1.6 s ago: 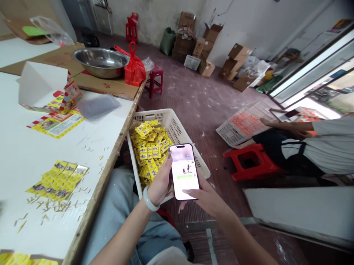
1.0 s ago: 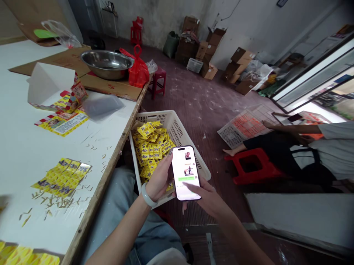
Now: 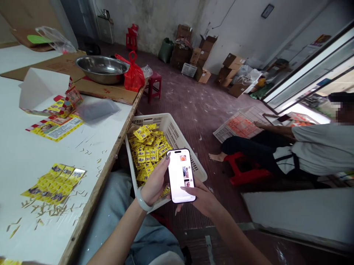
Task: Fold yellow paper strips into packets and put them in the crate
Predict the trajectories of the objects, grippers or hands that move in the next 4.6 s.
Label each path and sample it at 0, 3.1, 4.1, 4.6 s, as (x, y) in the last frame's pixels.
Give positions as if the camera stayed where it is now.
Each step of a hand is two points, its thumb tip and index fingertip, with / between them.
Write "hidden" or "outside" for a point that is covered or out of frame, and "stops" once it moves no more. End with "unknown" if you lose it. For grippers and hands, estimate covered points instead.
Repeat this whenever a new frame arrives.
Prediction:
black smartphone: (181, 175) (148, 144) (160, 132) (161, 133)
left hand: (172, 157)/(179, 156) (137, 131)/(147, 129) (145, 120)/(165, 123) (150, 122)/(167, 124)
right hand: (183, 188)/(177, 173) (350, 174)/outside (174, 152)/(169, 138) (177, 156)/(171, 143)

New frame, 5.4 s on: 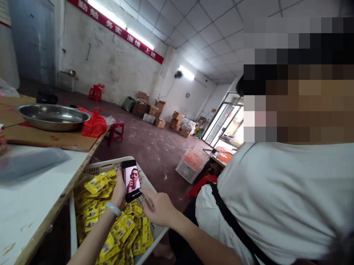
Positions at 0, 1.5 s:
right hand: (149, 201)/(143, 188) (153, 190)/(147, 181)

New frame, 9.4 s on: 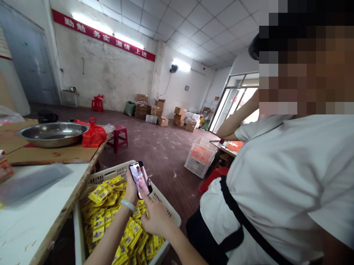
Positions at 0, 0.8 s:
right hand: (146, 215)/(144, 189) (150, 204)/(148, 181)

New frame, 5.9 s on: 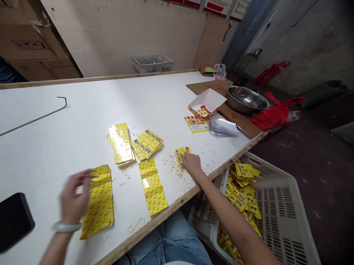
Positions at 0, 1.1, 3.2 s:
yellow strip with printed pictures: (183, 157) (177, 169) (174, 170)
left hand: (90, 177)/(90, 170) (148, 175)/(148, 178) (146, 180)/(146, 172)
right hand: (182, 154)/(186, 157) (150, 179)/(148, 175) (180, 157)/(183, 152)

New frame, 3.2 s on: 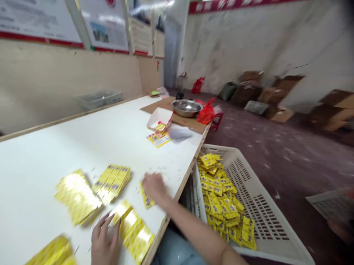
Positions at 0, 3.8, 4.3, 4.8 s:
yellow patterned paper strip: (132, 230) hidden hidden (124, 218)

